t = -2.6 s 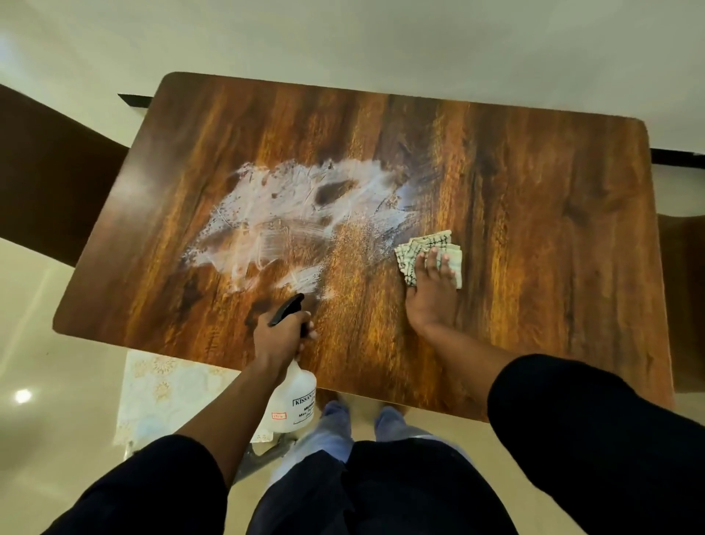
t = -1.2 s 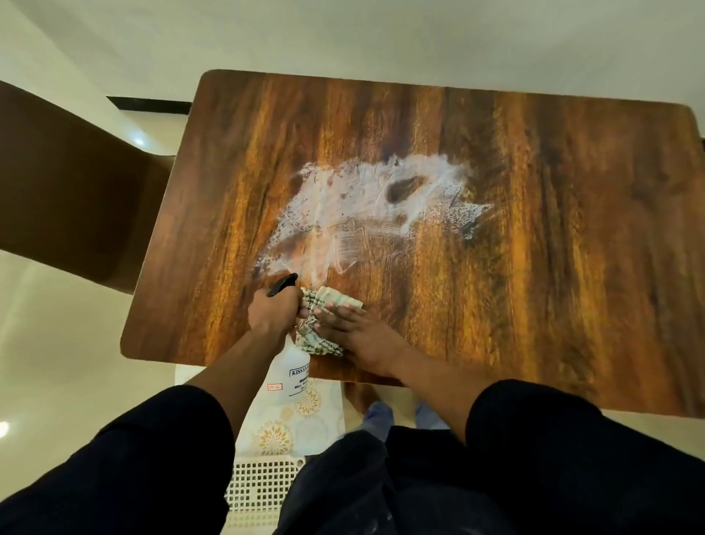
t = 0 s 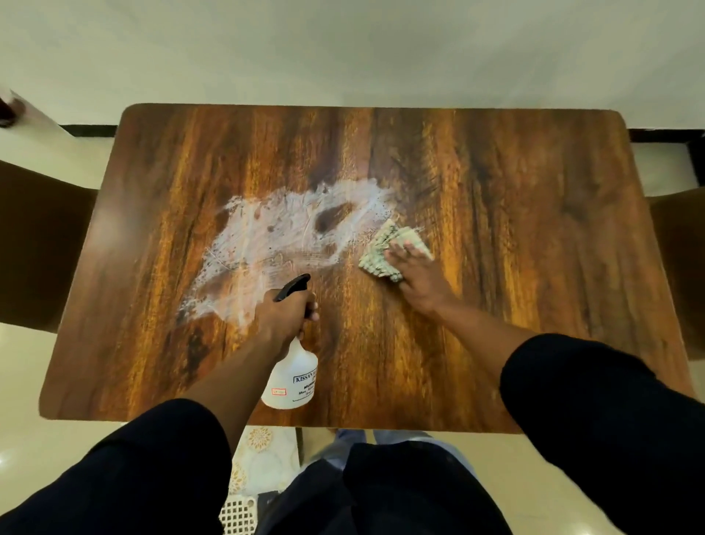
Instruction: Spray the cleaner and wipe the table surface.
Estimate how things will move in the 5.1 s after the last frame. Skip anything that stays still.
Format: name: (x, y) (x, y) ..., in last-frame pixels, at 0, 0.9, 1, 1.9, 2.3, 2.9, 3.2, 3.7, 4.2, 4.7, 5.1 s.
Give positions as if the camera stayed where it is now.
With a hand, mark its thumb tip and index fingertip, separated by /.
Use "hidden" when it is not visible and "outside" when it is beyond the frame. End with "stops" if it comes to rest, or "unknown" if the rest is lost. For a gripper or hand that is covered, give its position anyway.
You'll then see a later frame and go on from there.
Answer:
white spray bottle with black nozzle: (291, 364) (314, 340) (312, 340) (284, 311) (277, 311) (230, 322) (229, 326) (203, 342) (207, 342) (210, 369) (201, 381)
folded checked cloth: (394, 250) (380, 225) (414, 207) (364, 195) (384, 175) (317, 187) (372, 192) (197, 218) (290, 198) (248, 217) (212, 249)
left hand: (308, 300)/(314, 308) (323, 277)/(329, 284) (322, 277)/(329, 283) (290, 251)/(294, 255) (284, 254)/(289, 259) (227, 262)/(229, 259) (223, 264)/(229, 268) (193, 279)/(201, 284) (200, 281)/(205, 285) (193, 301)/(201, 309) (189, 317)/(199, 321)
right hand: (403, 281)/(387, 247) (390, 253)/(373, 220) (416, 234)/(409, 200) (373, 221)/(358, 190) (372, 194)/(380, 162) (321, 213)/(309, 185) (360, 210)/(371, 181) (205, 245)/(188, 217) (297, 226)/(286, 193) (230, 238)/(244, 213) (235, 273)/(204, 250)

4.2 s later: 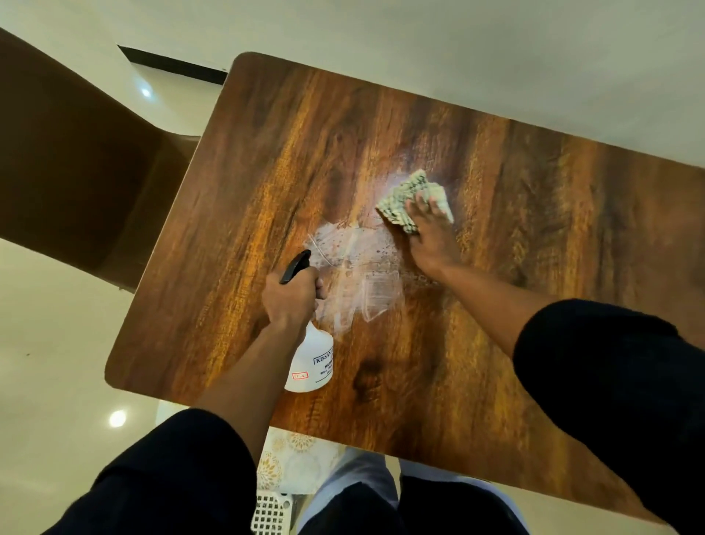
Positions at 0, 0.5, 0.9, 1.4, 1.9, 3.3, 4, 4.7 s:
white spray bottle with black nozzle: (310, 346) (307, 376) (299, 389) (302, 397) (278, 436) (334, 484) (347, 481) (362, 451)
folded checked cloth: (415, 203) (369, 214) (323, 241) (442, 245) (280, 298) (324, 286) (347, 354) (486, 264)
left hand: (312, 276)/(314, 281) (304, 299)/(301, 305) (296, 315)/(302, 321) (299, 321)/(296, 322) (270, 355)/(274, 359) (309, 397)/(322, 404) (327, 394)/(340, 404) (351, 367)/(355, 373)
right hand: (414, 236)/(412, 197) (346, 234)/(362, 208) (341, 273)/(315, 240) (415, 259)/(438, 231) (308, 324)/(266, 300) (345, 316)/(312, 286) (375, 375)/(331, 359) (467, 287)/(482, 250)

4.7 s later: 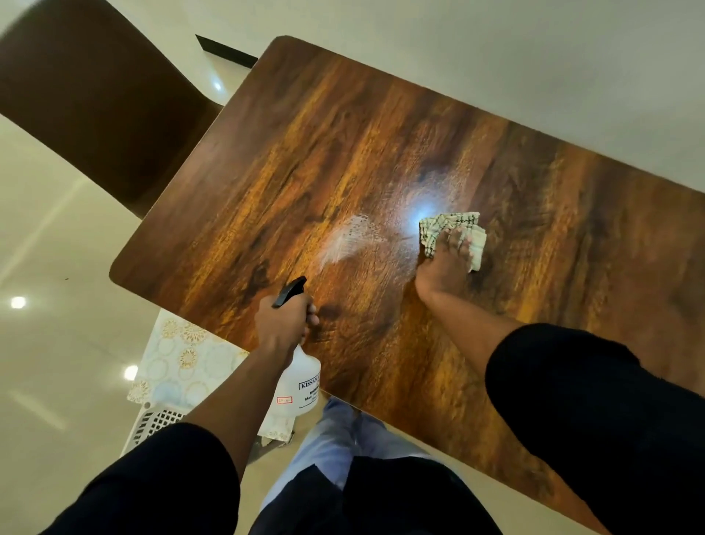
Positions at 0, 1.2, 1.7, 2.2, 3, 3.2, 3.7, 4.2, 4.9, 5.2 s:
white spray bottle with black nozzle: (297, 371) (280, 382) (263, 402) (279, 407) (239, 428) (252, 443) (231, 457) (293, 494) outside outside
folded checked cloth: (452, 239) (421, 227) (296, 305) (450, 252) (364, 346) (463, 394) (328, 367) (384, 412) (636, 527) outside
left hand: (304, 298)/(308, 306) (283, 308)/(281, 312) (266, 327)/(274, 334) (290, 334)/(289, 338) (272, 360)/(273, 365) (291, 378)/(293, 388) (258, 385)/(264, 395) (326, 417)/(331, 431) (509, 503)/(504, 514) (546, 523)/(542, 533)
right hand: (431, 259)/(450, 227) (400, 246)/(417, 216) (314, 335)/(284, 306) (433, 271)/(451, 245) (360, 387)/(361, 344) (445, 426)/(463, 391) (310, 399)/(321, 358) (389, 449)/(379, 411) outside/(627, 520) outside

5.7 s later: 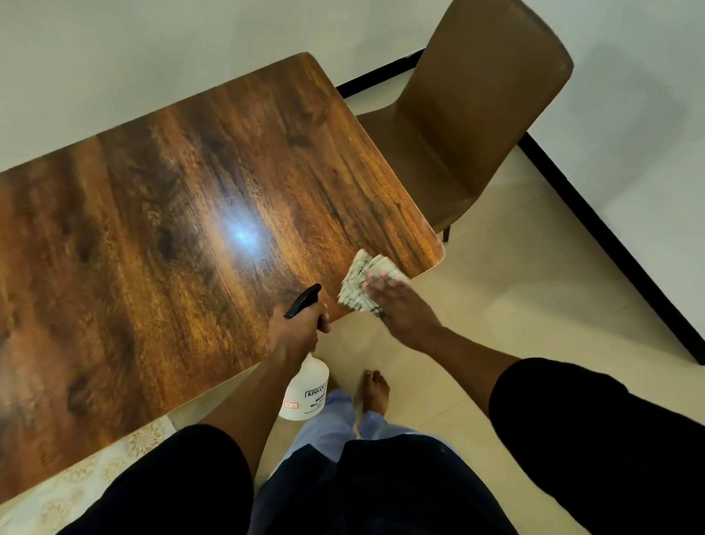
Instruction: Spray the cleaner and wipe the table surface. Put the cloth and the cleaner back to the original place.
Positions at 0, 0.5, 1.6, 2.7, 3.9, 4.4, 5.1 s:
white spray bottle with black nozzle: (305, 376) (312, 329) (320, 279) (339, 222) (272, 338) (193, 492) outside
folded checked cloth: (372, 281) (425, 230) (432, 233) (352, 117) (286, 236) (169, 356) outside
left hand: (319, 311)/(324, 321) (338, 271)/(341, 284) (349, 231)/(351, 240) (331, 175)/(339, 182) (247, 275)/(253, 285) (137, 442)/(155, 441) outside
right hand: (381, 311)/(367, 283) (419, 253)/(422, 224) (430, 262)/(430, 231) (359, 137)/(345, 114) (283, 225)/(287, 238) (158, 359)/(175, 345) outside/(44, 529)

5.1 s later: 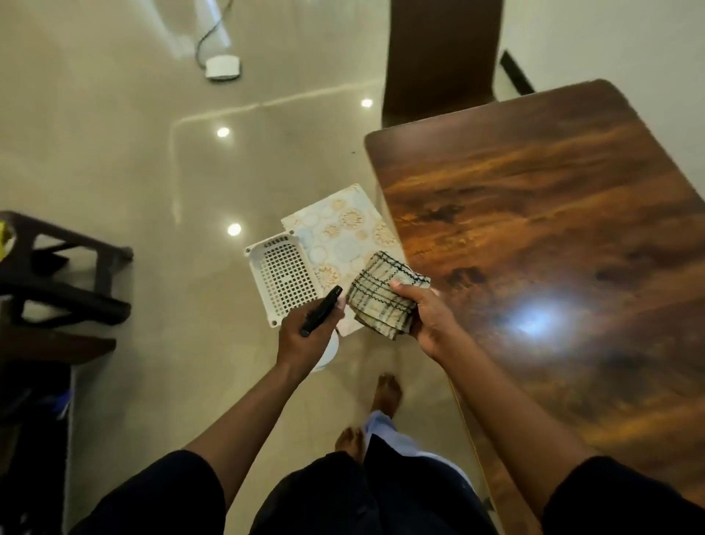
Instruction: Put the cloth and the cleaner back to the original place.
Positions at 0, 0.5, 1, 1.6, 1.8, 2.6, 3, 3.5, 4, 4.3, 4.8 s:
white spray bottle with black nozzle: (319, 342) (296, 313) (295, 281) (300, 288) stops
folded checked cloth: (387, 293) (343, 285) (337, 278) (338, 276) (337, 274) (335, 255) (279, 232) (276, 245) (273, 256) stops
left hand: (343, 302)/(345, 304) (301, 288)/(301, 275) (298, 269)/(300, 254) (310, 279)/(314, 266) (309, 283)/(315, 270) (272, 279)/(273, 267) (267, 232)/(291, 249) (265, 249)/(272, 246) (266, 264)/(265, 258) (267, 262)/(259, 250) (268, 268)/(264, 252)
right hand: (388, 288)/(387, 287) (340, 281)/(351, 277) (333, 274)/(340, 271) (336, 274)/(340, 269) (336, 271)/(339, 265) (335, 255)/(336, 247) (285, 238)/(286, 234) (303, 242)/(297, 225) (286, 255)/(288, 247) (291, 256)/(293, 253) (289, 253)/(286, 245)

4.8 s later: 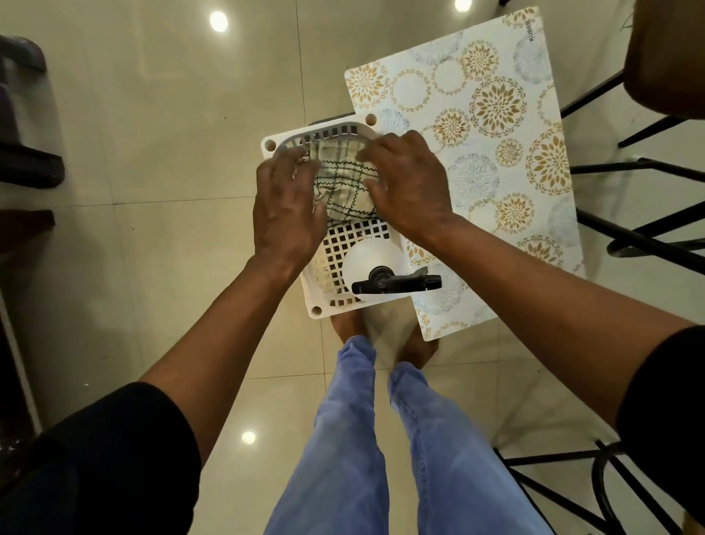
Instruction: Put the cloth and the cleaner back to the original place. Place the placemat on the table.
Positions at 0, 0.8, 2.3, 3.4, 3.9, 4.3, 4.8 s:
folded checked cloth: (340, 180) (354, 193) stops
white floral placemat: (465, 173) (465, 173) (466, 179) (498, 185) (518, 148) (400, 61) outside
left hand: (318, 201)/(311, 162) (341, 174)/(340, 150) (427, 305)/(427, 289) (444, 301)/(454, 291) (502, 316)/(514, 307) (481, 448)/(433, 379) unknown
right hand: (369, 178)/(363, 157) (424, 187)/(421, 162) (482, 313)/(488, 304) (498, 319)/(515, 306) (513, 338)/(516, 304) (592, 394)/(595, 322) unknown

